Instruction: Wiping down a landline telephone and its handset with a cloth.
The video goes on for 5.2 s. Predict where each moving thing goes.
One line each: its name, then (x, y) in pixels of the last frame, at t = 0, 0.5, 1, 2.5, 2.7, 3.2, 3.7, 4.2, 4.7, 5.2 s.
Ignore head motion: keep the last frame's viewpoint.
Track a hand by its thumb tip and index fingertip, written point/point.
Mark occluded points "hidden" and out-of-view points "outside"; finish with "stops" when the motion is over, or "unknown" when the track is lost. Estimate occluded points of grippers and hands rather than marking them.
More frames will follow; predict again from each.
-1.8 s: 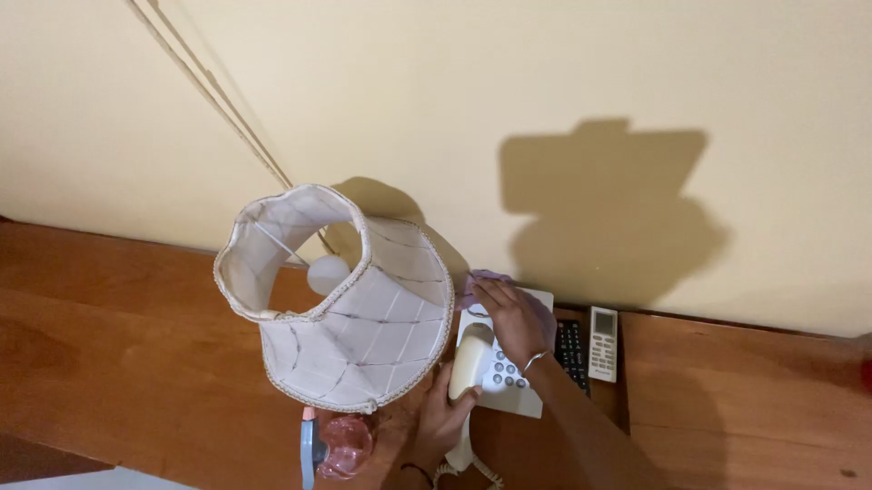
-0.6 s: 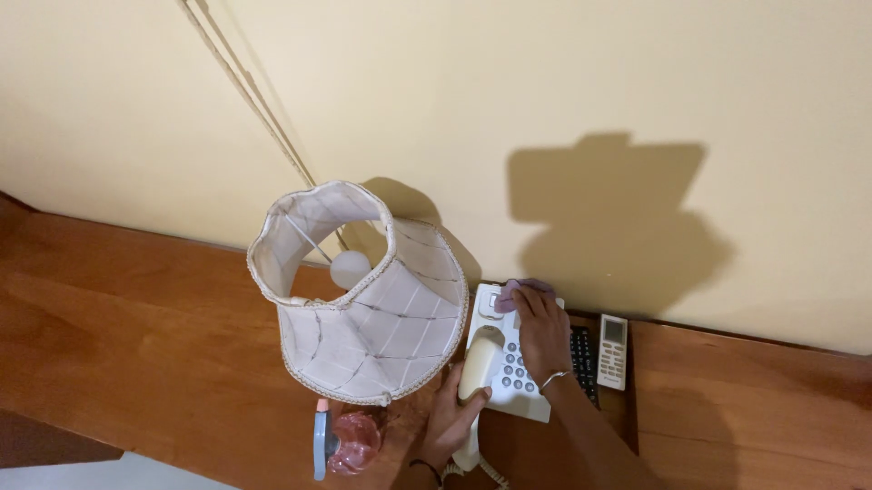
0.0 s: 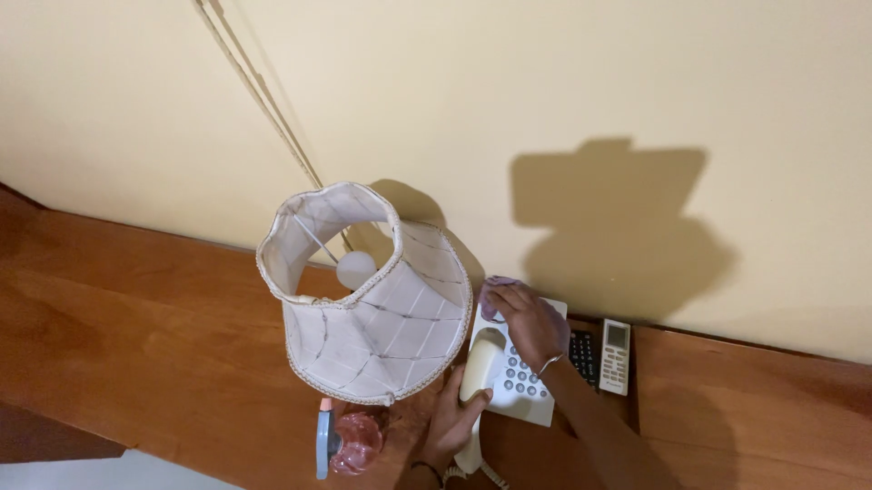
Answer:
purple cleaning cloth: (507, 295) (505, 300) (521, 315) (511, 314) (511, 316) (508, 310) (514, 318) (517, 328) (521, 340) (514, 361)
cream telephone handset: (474, 399) (470, 398) (473, 400) (470, 401) (469, 402) (469, 400) (464, 400) (462, 402) (451, 422) (444, 431)
left hand: (486, 396)/(478, 367) (485, 395)/(475, 366) (485, 393)/(477, 365) (481, 393)/(472, 364) (479, 393)/(471, 364) (479, 392)/(470, 364) (475, 393)/(469, 365) (471, 392)/(466, 364) (458, 409)/(452, 380) (452, 418)/(443, 389)
right hand: (502, 312)/(485, 292) (514, 322)/(491, 302) (519, 342)/(491, 322) (483, 330)/(494, 300) (497, 333)/(500, 303) (484, 330)/(495, 301) (494, 339)/(482, 321) (504, 354)/(483, 321) (480, 346)/(470, 314) (485, 376)/(470, 349)

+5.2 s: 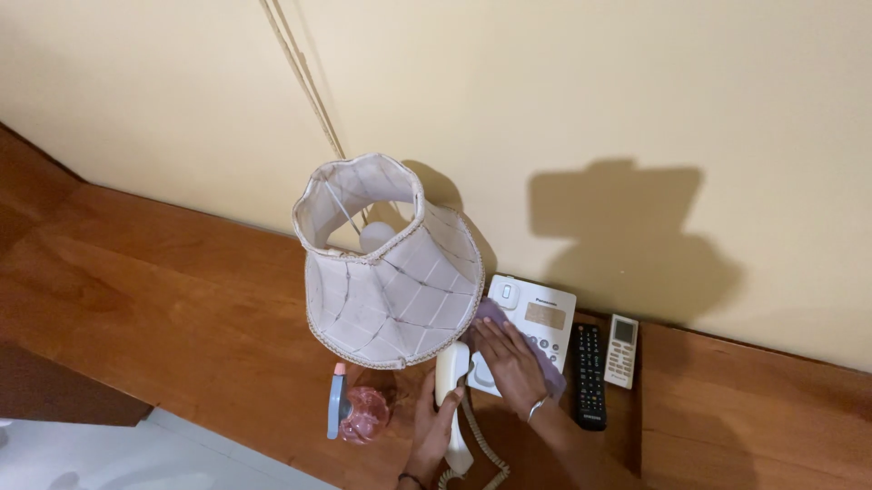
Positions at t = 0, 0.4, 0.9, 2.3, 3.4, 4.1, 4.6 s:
purple cleaning cloth: (520, 343) (520, 351) (512, 348) (503, 361) (508, 346) (523, 392) (558, 355)
cream telephone handset: (450, 406) (447, 407) (447, 411) (456, 404) (451, 407) (456, 404) (479, 378)
left hand: (459, 393)/(450, 367) (457, 397)/(447, 369) (458, 399)/(449, 374) (466, 396)/(457, 367) (461, 396)/(449, 368) (467, 394)/(451, 365) (493, 375)/(481, 345)
right hand: (491, 357)/(478, 330) (483, 363)/(472, 332) (501, 374)/(492, 341) (503, 387)/(485, 361) (499, 374)/(486, 346) (507, 427)/(490, 406) (556, 317)/(563, 292)

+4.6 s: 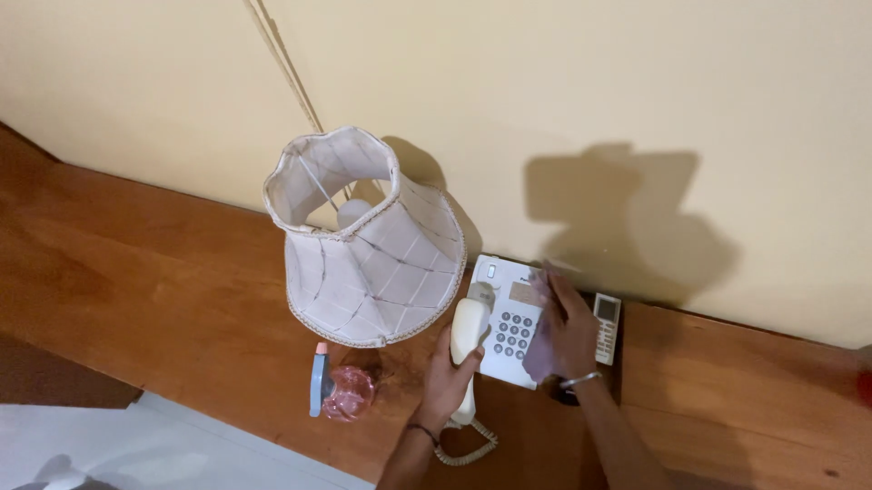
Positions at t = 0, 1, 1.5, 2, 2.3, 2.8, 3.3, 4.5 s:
purple cleaning cloth: (542, 333) (519, 313) (525, 287) (520, 349) (543, 286) (519, 269) (532, 282) (514, 264)
cream telephone handset: (465, 357) (471, 345) (472, 343) (476, 343) (475, 344) (476, 341) stops
left hand: (478, 354)/(467, 325) (485, 337)/(474, 310) (486, 336)/(474, 306) (486, 338)/(476, 313) (487, 338)/(476, 310) (489, 337)/(476, 309) (492, 336)/(481, 310) (495, 339)/(484, 308)
right hand: (541, 297)/(548, 272) (531, 333)/(512, 313) (531, 325)/(515, 295) (531, 388)/(508, 359) (542, 313)/(533, 293) (527, 297)/(512, 268) (535, 321)/(518, 288) (505, 278)/(506, 255)

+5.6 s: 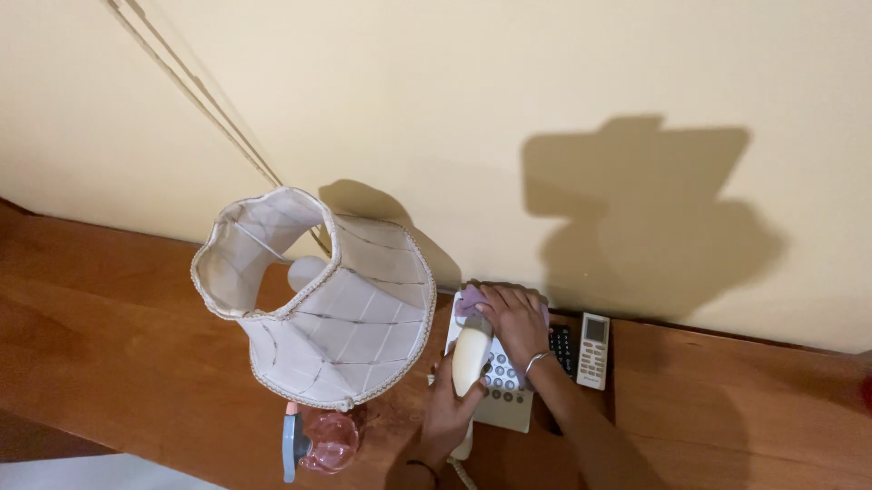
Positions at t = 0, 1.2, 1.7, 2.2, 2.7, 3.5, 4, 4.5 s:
purple cleaning cloth: (488, 297) (513, 300) (504, 298) (502, 314) (499, 315) (484, 302) (489, 298) (490, 297)
right hand: (479, 307)/(484, 285) (521, 313)/(521, 292) (509, 314)/(514, 293) (513, 358)/(494, 327) (501, 360)/(487, 332) (482, 329)/(472, 309) (495, 318)/(464, 303) (481, 326)/(458, 301)

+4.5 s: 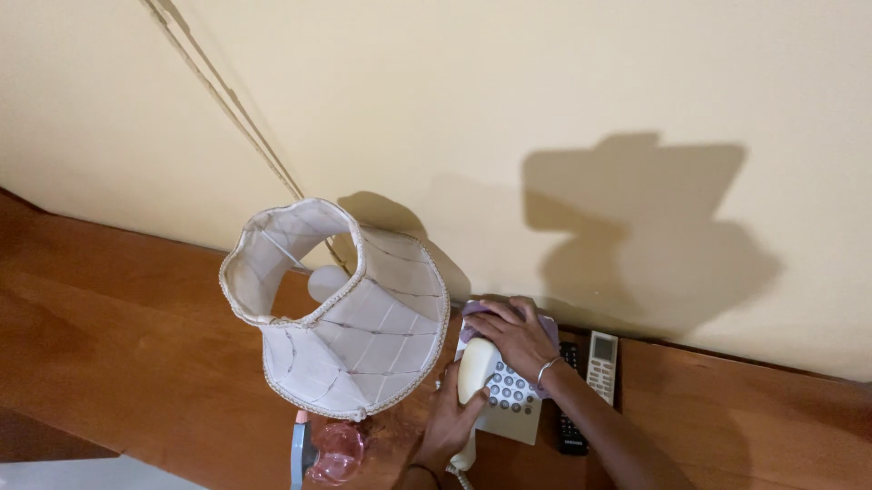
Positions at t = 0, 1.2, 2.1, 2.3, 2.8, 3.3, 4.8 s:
purple cleaning cloth: (499, 316) (506, 319) (527, 333) (524, 369) (535, 356) (525, 416) (519, 410)
right hand: (488, 344)/(466, 318) (502, 343)/(502, 318) (522, 364)/(527, 334) (516, 401)/(526, 370) (541, 342)/(556, 320) (528, 411)/(541, 390) (522, 395)/(538, 368)

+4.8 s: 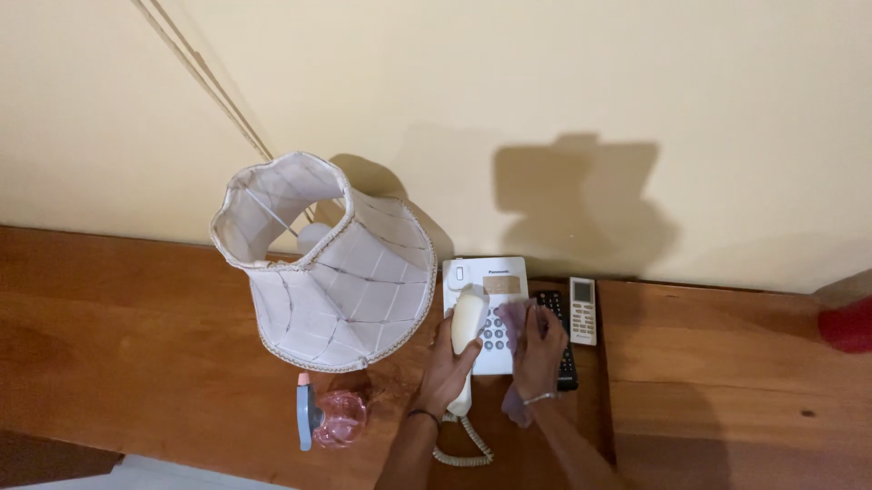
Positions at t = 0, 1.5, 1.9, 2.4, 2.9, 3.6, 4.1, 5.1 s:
purple cleaning cloth: (516, 347) (499, 336) (507, 377) (496, 322) (507, 359) (497, 374) (518, 312) (504, 371)
right hand: (517, 334)/(530, 306) (487, 356)/(477, 334) (513, 387)/(504, 370) (472, 348)/(472, 333) (469, 379)/(461, 363) (505, 399)/(485, 383) (522, 292)/(524, 272) (517, 408)/(497, 381)

